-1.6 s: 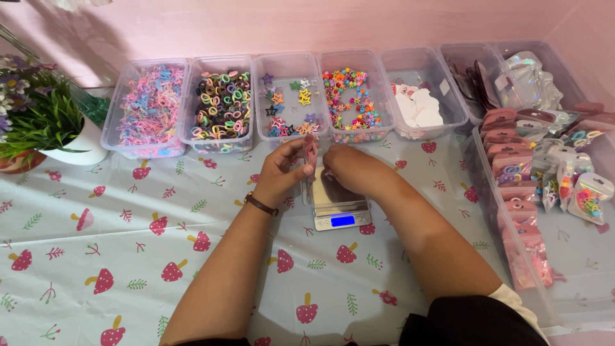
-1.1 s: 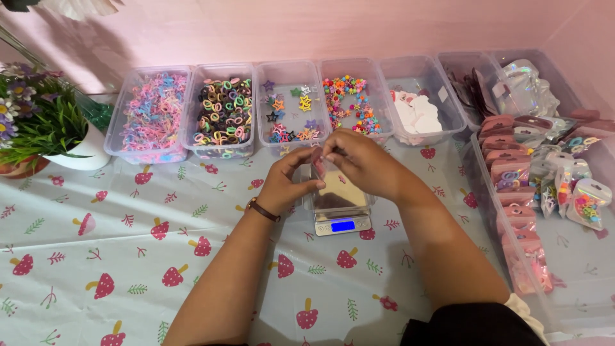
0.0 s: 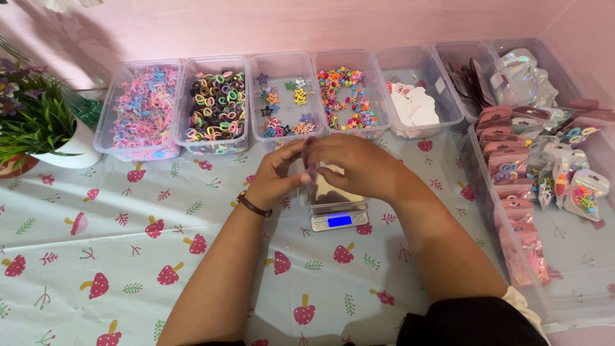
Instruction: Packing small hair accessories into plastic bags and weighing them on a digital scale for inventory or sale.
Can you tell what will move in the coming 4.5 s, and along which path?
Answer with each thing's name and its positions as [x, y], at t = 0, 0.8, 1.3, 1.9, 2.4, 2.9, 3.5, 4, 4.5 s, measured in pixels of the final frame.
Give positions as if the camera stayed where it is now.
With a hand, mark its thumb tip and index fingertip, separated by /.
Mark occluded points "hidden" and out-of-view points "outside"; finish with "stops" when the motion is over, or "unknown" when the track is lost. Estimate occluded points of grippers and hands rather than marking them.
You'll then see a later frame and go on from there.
pink zip pouch of hair elastics: [312, 169] [316, 147] [322, 169] [325, 165] [320, 148] [324, 147] [326, 151] stops
left hand: [311, 178]/[311, 142] [310, 149]/[325, 139] [316, 154]/[329, 148] [337, 169]/[337, 151] [323, 152]/[319, 149] [327, 153]/[323, 146] [327, 156]/[326, 148] [330, 158]/[329, 152] [330, 158]/[325, 143]
right hand: [318, 170]/[304, 167] [322, 151]/[314, 140] [334, 161]/[326, 149] [339, 159]/[331, 143] [347, 139]/[337, 129] [336, 162]/[327, 142] [333, 152]/[331, 123] [335, 147]/[334, 146] [337, 143]/[330, 127]

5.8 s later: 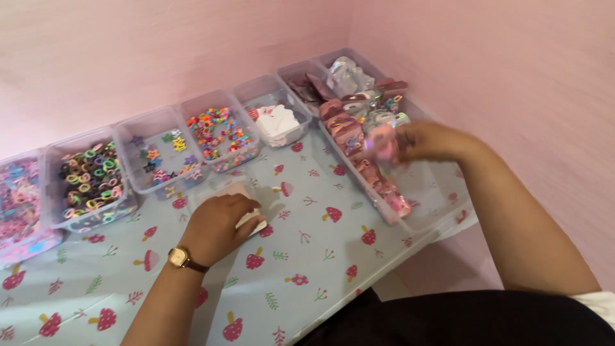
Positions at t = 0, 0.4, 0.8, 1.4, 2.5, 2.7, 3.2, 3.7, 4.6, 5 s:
pink zip pouch of hair elastics: [382, 142] [397, 193] [377, 169] [385, 165] [382, 176] [381, 182] [382, 184] [401, 208] stops
left hand: [260, 217]/[257, 209] [314, 231]/[311, 224] [363, 194]/[356, 154] [373, 164]/[355, 133] [377, 182]/[370, 138] [389, 199]/[389, 165] [382, 201]/[378, 176] [370, 195]/[369, 172] [204, 184]/[193, 169] [206, 191]/[194, 172]
right hand: [393, 166]/[390, 160] [395, 202]/[392, 187] [374, 179]/[370, 158] [379, 188]/[372, 163] [383, 192]/[372, 174] [391, 188]/[377, 175] [388, 193]/[372, 169] [391, 196]/[379, 160] [350, 79]/[348, 77] [353, 81]/[355, 78]

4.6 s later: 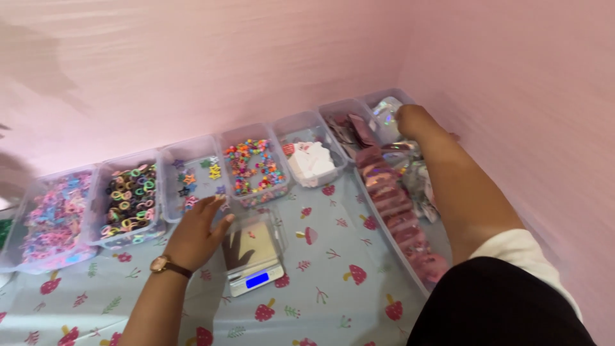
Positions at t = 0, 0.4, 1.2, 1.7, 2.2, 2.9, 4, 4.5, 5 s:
holographic clear zip pouch: [386, 119] [389, 115] [236, 188] [213, 210] [218, 223] [216, 235] [196, 217] [209, 210] [211, 211]
small red printed card: [289, 149] [289, 149] [289, 149] [289, 149] [289, 149] [289, 149] hidden [294, 144] [229, 166]
left hand: [232, 219]/[224, 201] [233, 226]/[225, 203] [218, 219]/[219, 168] [212, 242]/[208, 194] [222, 249]/[218, 205] [224, 247]/[233, 216] [176, 216]/[214, 193] [199, 209]/[216, 186] [198, 210]/[220, 189]
right hand: [398, 121]/[396, 119] [400, 124]/[403, 120] [256, 196]/[252, 190] [229, 209]/[220, 196] [226, 227]/[211, 219] [221, 236]/[210, 238] [288, 157]/[285, 143] [298, 146]/[297, 140] [240, 154]/[235, 143]

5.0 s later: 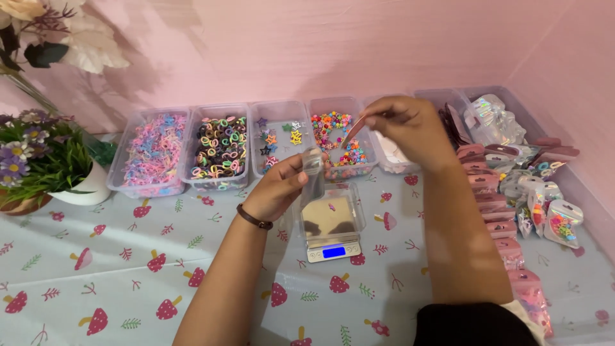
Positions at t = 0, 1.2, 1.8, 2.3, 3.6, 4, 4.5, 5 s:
holographic clear zip pouch: [313, 175] [321, 191] [317, 188] [301, 168] [315, 185] [323, 195] [322, 198] [324, 192]
small red printed card: [354, 132] [318, 196] [314, 194] [300, 173] [313, 189] [319, 202] [318, 204] [320, 196]
colorful beaded hair tie: hidden hidden hidden hidden [341, 145] [331, 165] [333, 180] [331, 183]
left hand: [308, 172]/[324, 155] [315, 169]/[334, 174] [307, 172]/[329, 169] [288, 157]/[303, 147] [307, 168]/[329, 165] [316, 181]/[336, 179] [319, 188]/[336, 185] [319, 175]/[339, 181]
right hand: [361, 122]/[360, 110] [326, 180]/[320, 177] [320, 178]/[315, 174] [347, 164]/[345, 157] [340, 149]/[335, 136] [333, 169]/[321, 162] [336, 184]/[323, 181] [333, 174]/[323, 179]

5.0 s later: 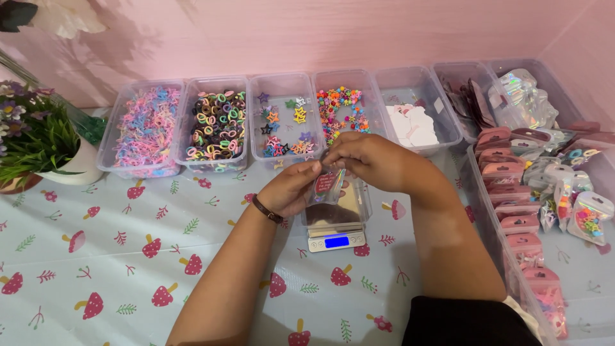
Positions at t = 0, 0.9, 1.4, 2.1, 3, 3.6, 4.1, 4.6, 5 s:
holographic clear zip pouch: [328, 181] [330, 167] [327, 168] [329, 175] [328, 173] [323, 186] [322, 179] [327, 182] [328, 179]
small red printed card: [324, 184] [329, 173] [325, 171] [328, 176] [328, 175] [323, 189] hidden hidden hidden
left hand: [323, 163]/[345, 169] [331, 173]/[338, 169] [329, 173]/[327, 167] [328, 177]/[326, 171] [322, 164]/[336, 151] [317, 169]/[335, 154] [322, 184]/[326, 152] [327, 189]/[334, 159] [337, 189]/[337, 147]
right hand: [339, 162]/[328, 167] [349, 144]/[333, 153] [353, 146]/[339, 149] [344, 160]/[334, 159] [341, 165]/[332, 160] [332, 166]/[322, 171] [345, 174]/[327, 175] [349, 158]/[324, 157] [333, 158]/[327, 158]

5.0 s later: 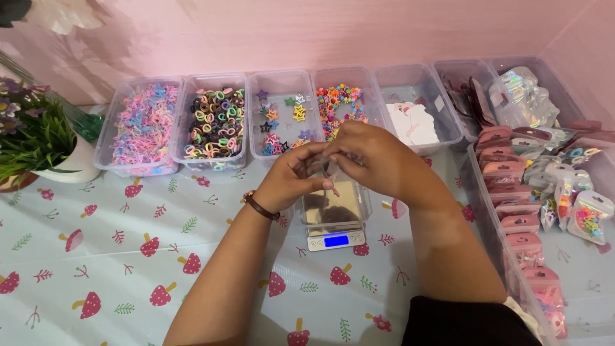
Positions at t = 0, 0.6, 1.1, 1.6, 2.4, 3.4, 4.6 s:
holographic clear zip pouch: [328, 178] [314, 169] [302, 158] [300, 157] [313, 171] [318, 178] [305, 164]
small red printed card: hidden [312, 175] [301, 163] [298, 162] [311, 177] hidden [303, 171]
colorful beaded hair tie: hidden [314, 183] [303, 172] [301, 170] [312, 184] hidden [305, 180]
colorful beaded hair tie: hidden hidden hidden [341, 135] [318, 149] hidden [305, 162]
left hand: [337, 188]/[337, 145] [303, 157]/[329, 142] [286, 143]/[312, 129] [282, 138]/[310, 128] [302, 153]/[327, 145] [318, 172]/[331, 151] [287, 147]/[321, 138]
right hand: [333, 157]/[327, 157] [369, 126]/[363, 121] [342, 147]/[337, 136] [347, 136]/[342, 132] [320, 145]/[316, 141] [333, 159]/[324, 167] [352, 125]/[341, 126]

